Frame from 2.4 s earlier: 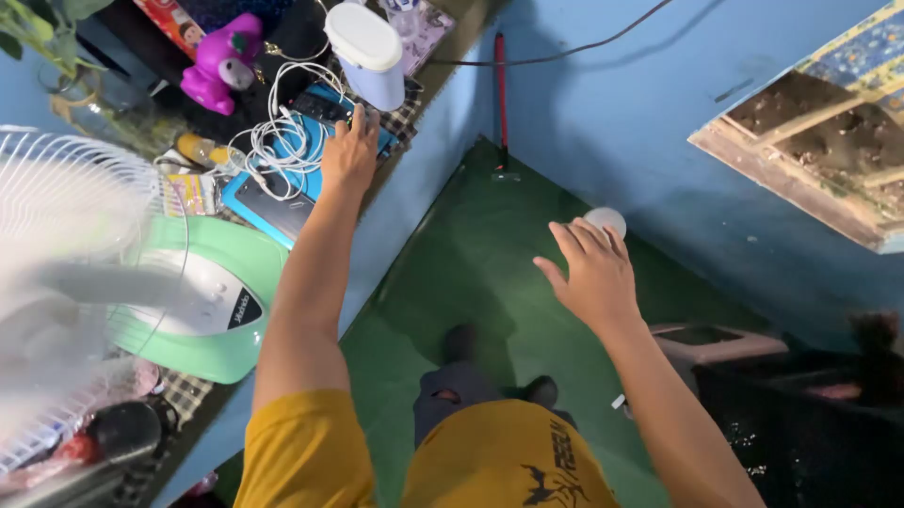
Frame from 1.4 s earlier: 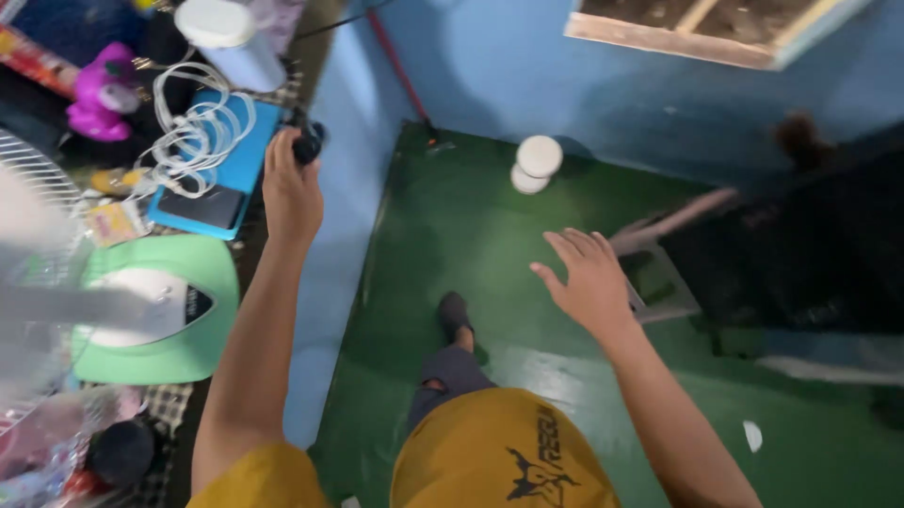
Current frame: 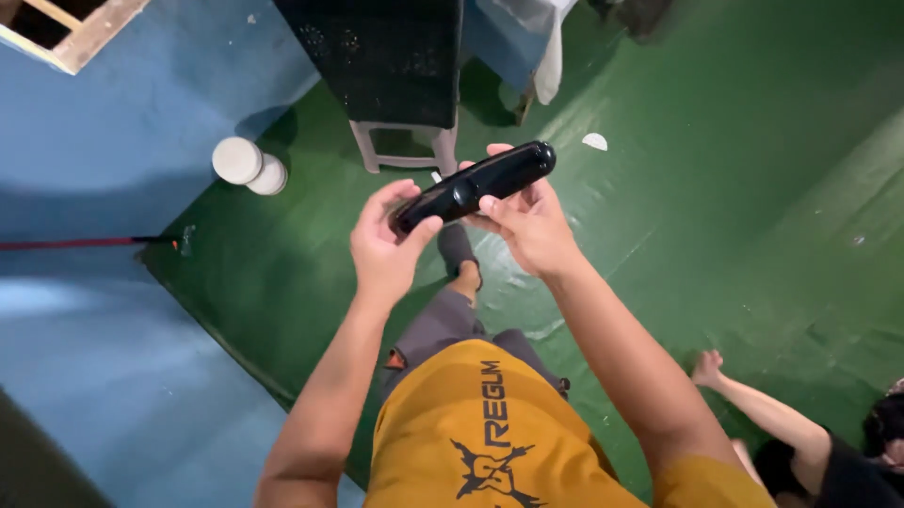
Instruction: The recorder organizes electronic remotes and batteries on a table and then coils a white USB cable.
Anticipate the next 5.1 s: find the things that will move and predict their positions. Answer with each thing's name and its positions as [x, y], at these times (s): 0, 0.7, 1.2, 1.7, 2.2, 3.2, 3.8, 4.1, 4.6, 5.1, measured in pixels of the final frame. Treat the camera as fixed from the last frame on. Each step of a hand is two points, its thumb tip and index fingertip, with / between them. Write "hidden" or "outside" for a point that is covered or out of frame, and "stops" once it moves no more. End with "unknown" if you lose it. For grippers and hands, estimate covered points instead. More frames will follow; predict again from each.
black TV remote: [473, 186] [504, 35] [558, 3] outside outside outside outside outside outside outside
black remote battery cover: hidden hidden outside outside [606, 12] outside outside stops
left hand: [437, 223]/[412, 185] [485, 34]/outside outside outside outside outside outside outside outside outside
right hand: [486, 201]/[493, 150] [514, 52]/[499, 40] [562, 21]/[562, 14] outside outside outside outside outside outside outside

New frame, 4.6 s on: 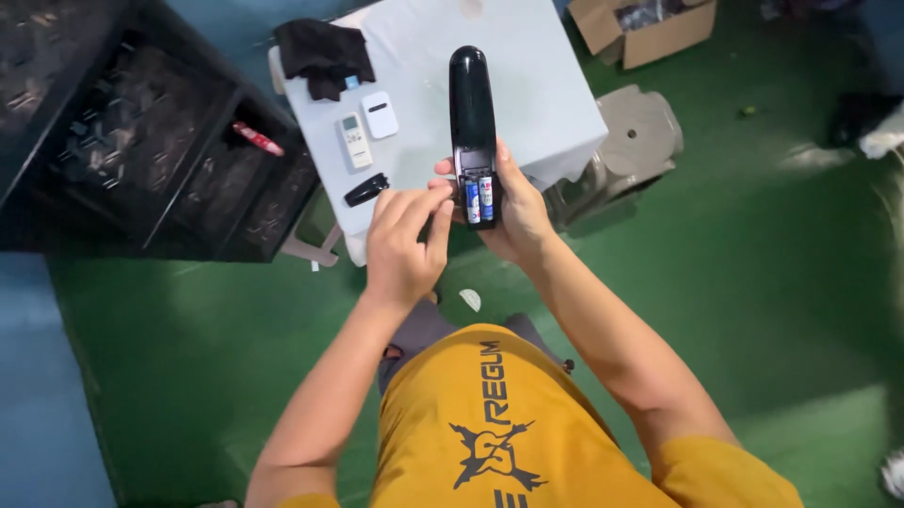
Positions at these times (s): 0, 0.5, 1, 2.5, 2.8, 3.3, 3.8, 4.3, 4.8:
black TV remote: [473, 137] [437, 127] [407, 126] [502, 249] [536, 239] [532, 248] [482, 222] [483, 132] [510, 109]
blue and white AA battery: [472, 199] [442, 187] [417, 184] [518, 284] [438, 248] [393, 211] [380, 206] [411, 194] [411, 194]
blue and white AA battery: [486, 198] [454, 183] [429, 177] [525, 283] [550, 277] [539, 288] [489, 259] [505, 178] [534, 158]
left hand: [448, 204]/[445, 193] [432, 197]/[429, 172] [417, 204]/[407, 177] [506, 306]/[516, 292] [427, 250]/[425, 240] [390, 204]/[383, 200] [373, 197]/[370, 196] [461, 194]/[459, 182] [527, 148]/[522, 144]
right hand: [508, 147]/[469, 133] [470, 128]/[433, 114] [433, 125]/[405, 106] [524, 245]/[499, 238] [563, 240]/[533, 233] [554, 250]/[531, 239] [502, 222]/[480, 214] [511, 130]/[478, 121] [535, 117]/[510, 90]

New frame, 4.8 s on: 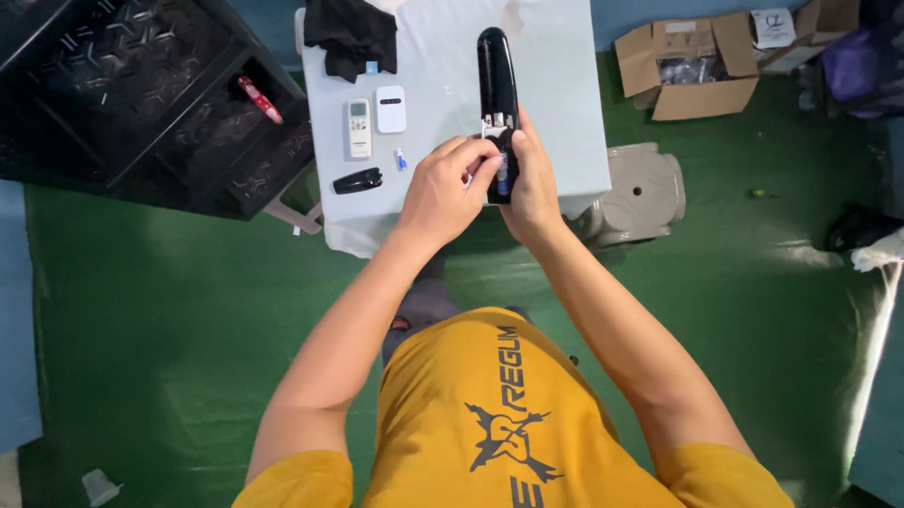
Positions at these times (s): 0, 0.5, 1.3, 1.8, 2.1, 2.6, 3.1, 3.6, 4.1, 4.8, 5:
black TV remote: [499, 114] [497, 154] [477, 227] [452, 198] [454, 172] [403, 172] stops
blue and white AA battery: [503, 174] [442, 175] [380, 176] [379, 196] stops
white pocket Wi-Fi device: [390, 109] [390, 109] [390, 109] [390, 109] [390, 109] [334, 144] [359, 142] [426, 239] [473, 252] [447, 241] [437, 248]
left hand: [497, 162]/[493, 156] [491, 193]/[476, 190] [384, 166]/[371, 164] [374, 244]/[371, 244] [346, 272]/[340, 269] [334, 171]/[317, 154] [351, 152]/[335, 141] [391, 252]/[416, 234] [445, 281]/[453, 234] [431, 271]/[426, 244] [411, 283]/[414, 246]
right hand: [519, 133]/[506, 95] [511, 176]/[503, 147] [493, 240]/[489, 218] [442, 220]/[460, 200] [443, 193]/[465, 173] [386, 211]/[421, 182] [440, 283]/[452, 268] [414, 262]/[413, 214] [499, 240]/[475, 218] [436, 272]/[445, 218] [417, 282]/[425, 223]

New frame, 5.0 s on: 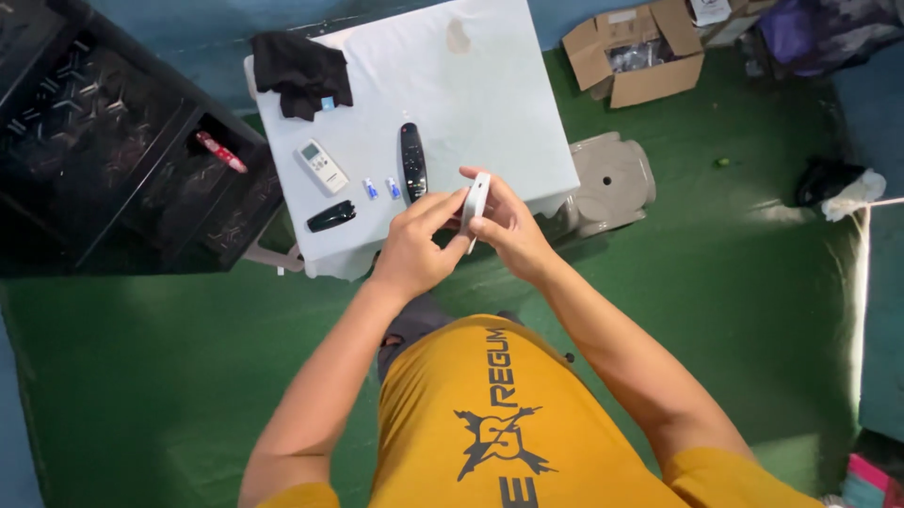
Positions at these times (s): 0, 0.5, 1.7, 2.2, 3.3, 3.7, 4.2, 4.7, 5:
white pocket Wi-Fi device: [475, 206] [468, 218] [467, 219] [510, 230] [514, 225] [520, 222] [525, 179] [530, 190] [538, 190]
white Wi-Fi device back cover: hidden hidden hidden hidden hidden hidden [477, 264] [504, 257] [534, 248]
flat orange battery: hidden hidden hidden hidden [567, 215] [499, 222] [536, 186] [633, 186] [817, 157]
left hand: [467, 228]/[463, 187] [447, 215]/[451, 198] [446, 190]/[442, 173] [505, 185]/[497, 182] [490, 240]/[511, 206] [484, 239]/[499, 179] [521, 225]/[483, 166] [537, 194]/[538, 174] [555, 182]/[551, 173]
right hand: [474, 223]/[464, 170] [477, 196]/[447, 179] [458, 176]/[437, 198] [508, 183]/[479, 200] [529, 187]/[489, 198] [517, 181]/[500, 199] [566, 174]/[510, 153] [573, 172]/[507, 178] [576, 170]/[514, 188]

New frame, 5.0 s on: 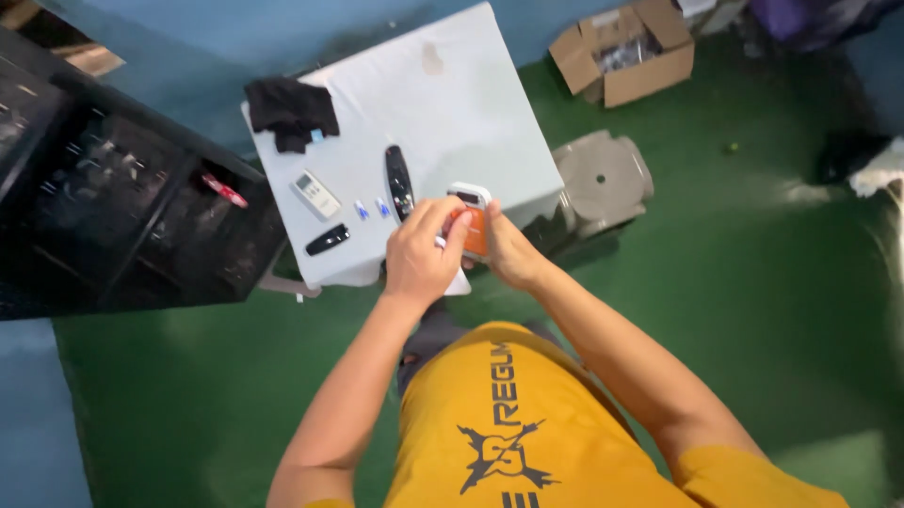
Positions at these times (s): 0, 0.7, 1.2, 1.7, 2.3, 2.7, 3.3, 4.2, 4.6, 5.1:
white pocket Wi-Fi device: [470, 220] [535, 249] [511, 276] [514, 298] [471, 304] [452, 301] [433, 162] [357, 84] stops
white Wi-Fi device back cover: [456, 279] [520, 302] [439, 338] [343, 250] [360, 236] [349, 189] [324, 109] stops
flat orange battery: [470, 230] [534, 259] [478, 273] [334, 210] [335, 154] stops
left hand: [467, 216]/[462, 208] [538, 244]/[522, 241] [463, 278]/[461, 267] [315, 212]/[310, 210] [304, 200]/[313, 218] [304, 187]/[300, 178] [304, 325]/[300, 312] [318, 380]/[311, 366] outside outside
right hand: [499, 200]/[449, 219] [556, 229]/[514, 238] [530, 246]/[487, 262] [479, 299]/[474, 281] [419, 303]/[421, 281] [407, 282]/[389, 272] [375, 182]/[385, 158] [388, 245]/[380, 230] [206, 351]/[173, 339] outside

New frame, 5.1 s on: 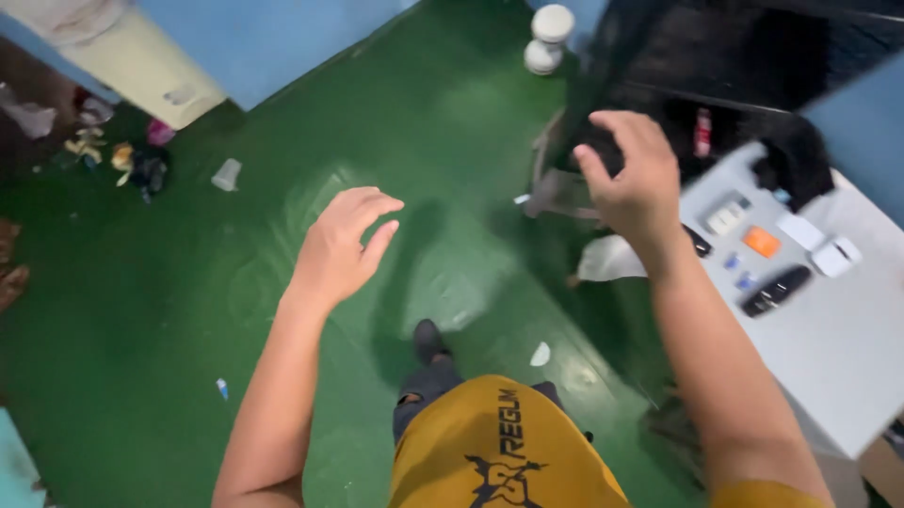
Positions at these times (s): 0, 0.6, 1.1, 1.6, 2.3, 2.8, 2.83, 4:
left hand: [393, 221]/[394, 201] [236, 146]/[233, 123] [178, 46]/[171, 21] [218, 12]/outside outside outside outside outside
right hand: [581, 151]/[598, 119] [436, 70]/[444, 35] outside outside outside outside outside outside

